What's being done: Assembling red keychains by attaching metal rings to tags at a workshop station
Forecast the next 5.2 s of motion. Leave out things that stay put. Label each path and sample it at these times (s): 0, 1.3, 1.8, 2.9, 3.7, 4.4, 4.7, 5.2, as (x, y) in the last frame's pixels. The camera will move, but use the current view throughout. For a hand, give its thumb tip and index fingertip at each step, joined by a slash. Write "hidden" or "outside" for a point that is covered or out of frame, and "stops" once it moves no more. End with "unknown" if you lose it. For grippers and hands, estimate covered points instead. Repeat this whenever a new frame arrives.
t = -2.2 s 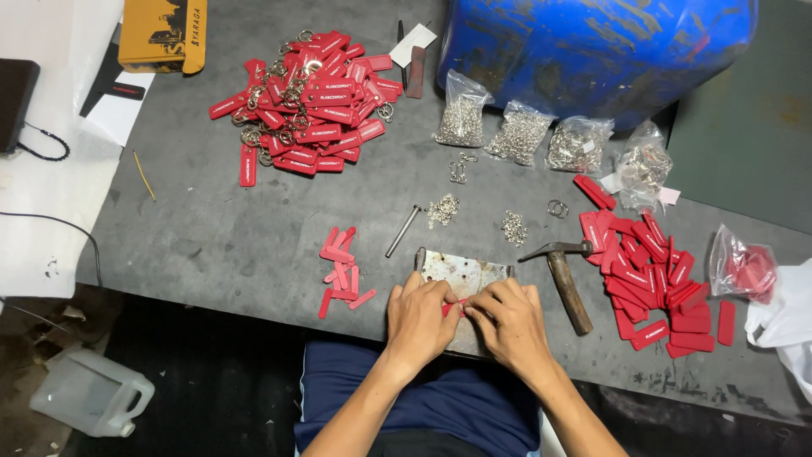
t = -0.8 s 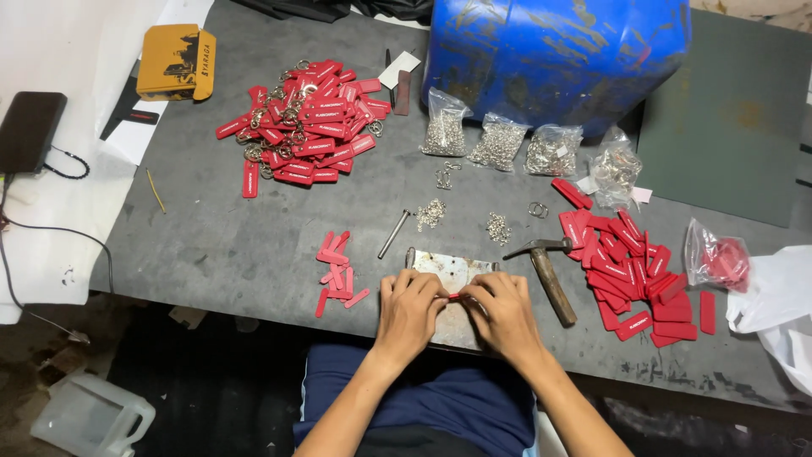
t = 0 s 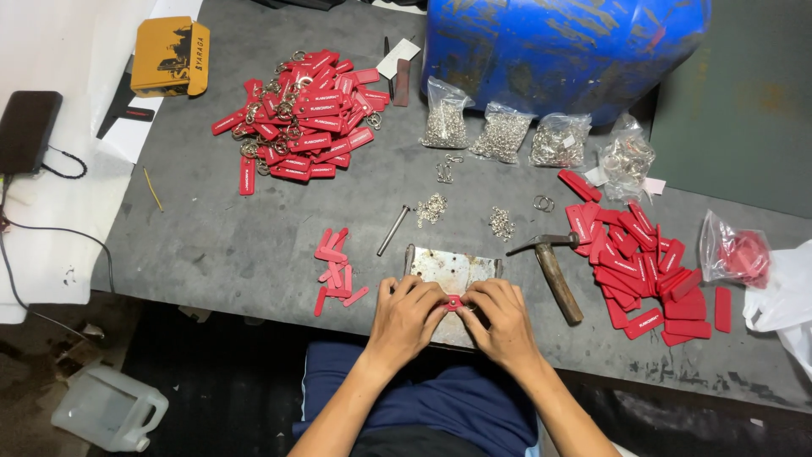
red tag keychain with metal ring: (450, 303) (441, 285) (456, 286) (446, 288) (446, 285) (450, 288) (454, 297) (457, 315)
steel rod punch: (393, 230) (423, 256) (453, 275) (453, 274) (437, 254) (401, 246) stops
wooden-handled hammer: (553, 273) (553, 273) (553, 273) (515, 303) (555, 264) stops
left hand: (446, 308)/(446, 304) (437, 264)/(439, 262) (450, 281)/(458, 282) (436, 280)/(445, 286) (442, 268)/(444, 268) (448, 293)/(443, 286) (458, 301)/(462, 301) (460, 321)/(473, 311)
right hand: (459, 308)/(463, 301) (452, 292)/(458, 280) (455, 293)/(459, 281) (499, 340)/(512, 300) (550, 291)/(565, 276) (467, 291)/(465, 285) (472, 298)/(470, 291) (473, 313)/(466, 306)

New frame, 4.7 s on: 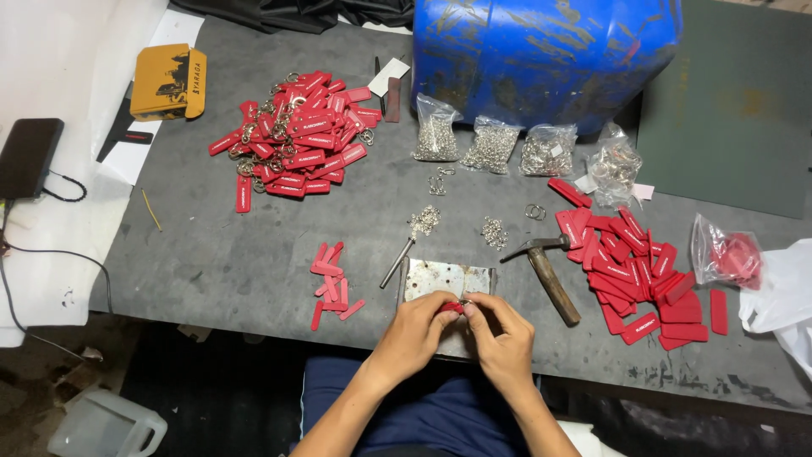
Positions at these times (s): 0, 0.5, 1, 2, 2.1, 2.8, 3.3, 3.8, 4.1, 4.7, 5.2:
red tag keychain with metal ring: (452, 307) (455, 325) (461, 332) (396, 281) (379, 255) hidden hidden hidden hidden hidden hidden
red tag with white lettering: hidden hidden hidden hidden hidden hidden hidden hidden (608, 270) (440, 303) (435, 300)
left hand: (455, 311)/(460, 311) (458, 331)/(471, 320) (466, 336)/(471, 340) (362, 276)/(365, 276) (343, 262)/(347, 263) (350, 241)/(356, 232) (463, 291)/(471, 282) (464, 295)/(473, 285) (464, 295)/(473, 287) (437, 295)/(435, 314) (342, 282)/(339, 269)
right hand: (469, 308)/(467, 300) (471, 321)/(463, 315) (484, 323)/(480, 331) (419, 289)/(418, 296) (401, 255)/(399, 265) (389, 247)/(383, 240) (502, 310)/(494, 305) (607, 275)/(609, 257) (608, 281)/(607, 258) (442, 317)/(445, 283) (448, 313)/(449, 297)

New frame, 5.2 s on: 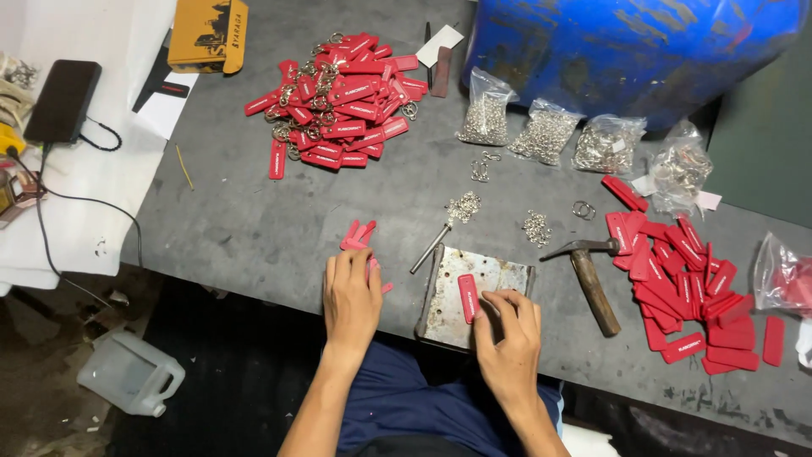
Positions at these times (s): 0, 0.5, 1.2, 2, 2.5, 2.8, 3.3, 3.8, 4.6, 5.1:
small narrow red strap: hidden (378, 260) (459, 321) (462, 320) (469, 327) (478, 323) (476, 329) (475, 327) (470, 335) (492, 319)
left hand: (374, 266)/(372, 252) (376, 265)/(375, 267) (453, 312)/(450, 315) (451, 315)/(455, 319) (466, 327)/(470, 325) (466, 324)/(469, 322) (469, 322)/(472, 332) (467, 321)/(469, 328) (464, 327)/(467, 332) (472, 327)/(473, 316)
right hand: (482, 312)/(485, 295) (464, 314)/(463, 300) (464, 316)/(449, 326) (469, 324)/(469, 352) (478, 331)/(475, 329) (494, 321)/(490, 324) (485, 330)/(478, 329) (483, 329)/(486, 313) (467, 344)/(467, 331) (499, 319)/(497, 322)

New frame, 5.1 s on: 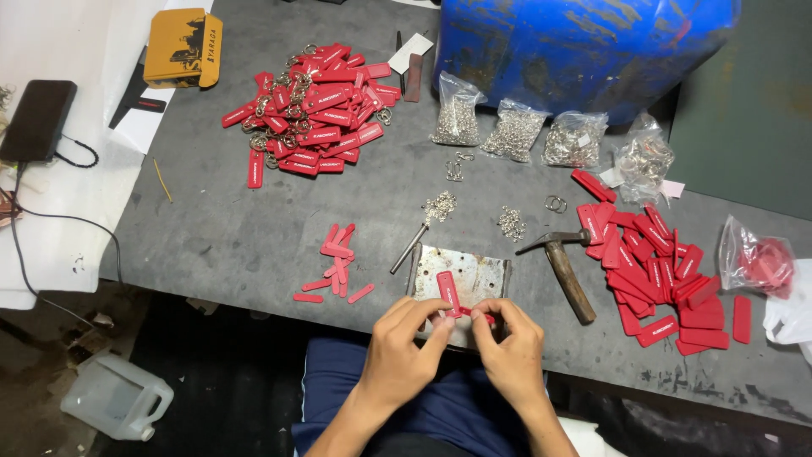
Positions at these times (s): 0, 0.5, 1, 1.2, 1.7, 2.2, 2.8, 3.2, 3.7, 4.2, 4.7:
red tag with white lettering: (448, 293) (448, 293) (453, 309) (455, 308) (448, 312) (441, 320) (440, 324) (437, 322) (427, 307) (431, 291) (433, 294)
small narrow red strap: (472, 314) (465, 295) (445, 306) (454, 300) (474, 307) (472, 317) (468, 320) (463, 317) (455, 295) (454, 276) (456, 279)
right hand: (478, 313)/(477, 316) (472, 292)/(472, 296) (451, 301)/(452, 302) (460, 299)/(460, 298) (483, 310)/(483, 308) (469, 317)/(465, 315) (466, 320)/(461, 318) (477, 310)/(469, 299) (520, 263)/(516, 261) (508, 235)/(515, 240) (507, 236)/(510, 237)

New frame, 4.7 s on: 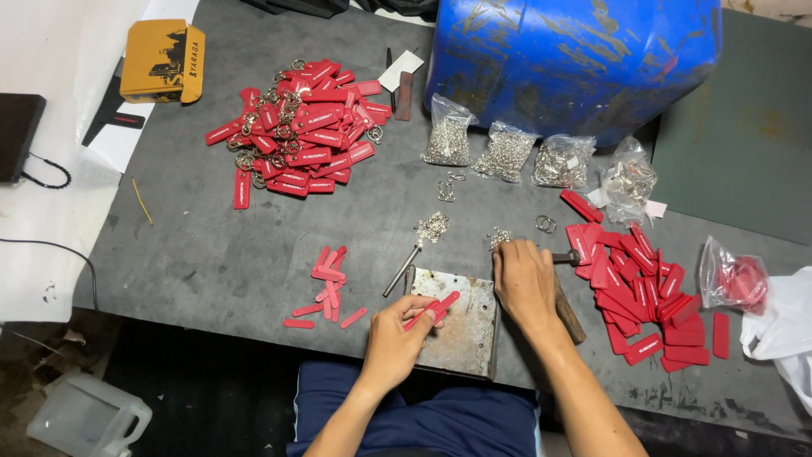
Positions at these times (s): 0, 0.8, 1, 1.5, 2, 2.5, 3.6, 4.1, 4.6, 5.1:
red tag with white lettering: (425, 316) (430, 326) (435, 329) (450, 336) (435, 334) (428, 321) (419, 300) (465, 289) (449, 283) (428, 272)
small narrow red strap: (448, 301) (451, 310) (457, 318) (473, 321) (463, 319) (453, 306) (441, 284) (489, 278) (473, 269) (443, 256)
round metal key ring: (542, 222) (542, 222) (542, 222) (542, 222) (542, 222) (542, 222) (542, 222) (539, 224) (481, 260) (446, 256)
left hand: (432, 312)/(439, 307) (434, 326)/(439, 317) (434, 333)/(443, 324) (460, 347)/(460, 327) (442, 329)/(451, 337) (432, 315)/(438, 332) (423, 296)/(431, 306) (469, 288)/(477, 298) (455, 279)/(463, 288) (428, 270)/(437, 275)
right hand: (498, 254)/(501, 256) (445, 323)/(444, 323) (444, 330)/(464, 305) (464, 322)/(466, 315) (483, 313)/(465, 320) (464, 303)/(456, 308) (460, 202)/(458, 199) (536, 232)/(543, 215) (488, 258)/(485, 253) (469, 186)/(467, 172)

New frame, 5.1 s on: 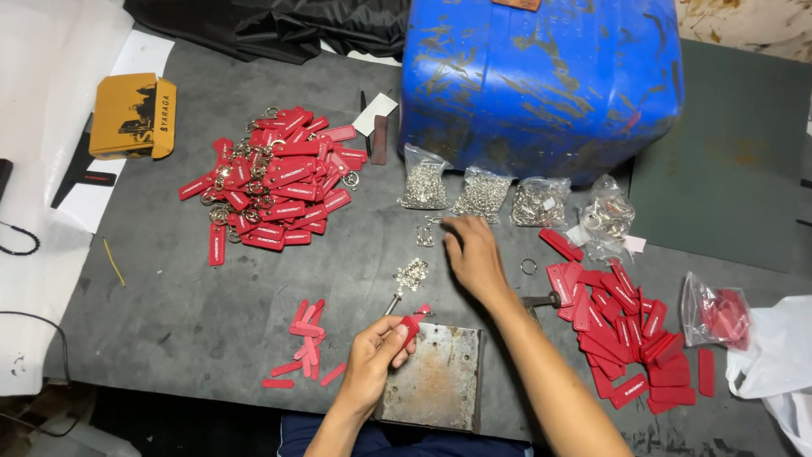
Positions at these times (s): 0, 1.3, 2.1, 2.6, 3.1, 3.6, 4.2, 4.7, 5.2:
red tag with white lettering: (406, 330) (413, 363) (414, 367) (420, 374) (421, 385) (426, 395) (429, 380) stops
small narrow red strap: (421, 312) (435, 346) (438, 350) (444, 360) (436, 380) (440, 393) (436, 381) stops
round metal key ring: (424, 312) hidden hidden hidden hidden hidden hidden (455, 374) (453, 378)
small metal connector ring: (434, 220) (453, 340) (452, 348) hidden hidden hidden hidden hidden (449, 373)
left hand: (406, 328)/(416, 332) (418, 358)/(427, 366) (419, 362)/(427, 371) (425, 369)/(433, 376) (427, 379)/(435, 389) (430, 395)/(434, 409) (423, 379)/(417, 378) (429, 373)/(414, 369) (426, 374)/(414, 372)
right hand: (448, 234)/(445, 219) (465, 347)/(462, 346) (467, 355)/(464, 354) (446, 373)/(444, 368) (446, 384)/(440, 380) (440, 393)/(442, 387) (447, 377)/(439, 374) (443, 372)/(446, 371) (456, 354)/(454, 350)

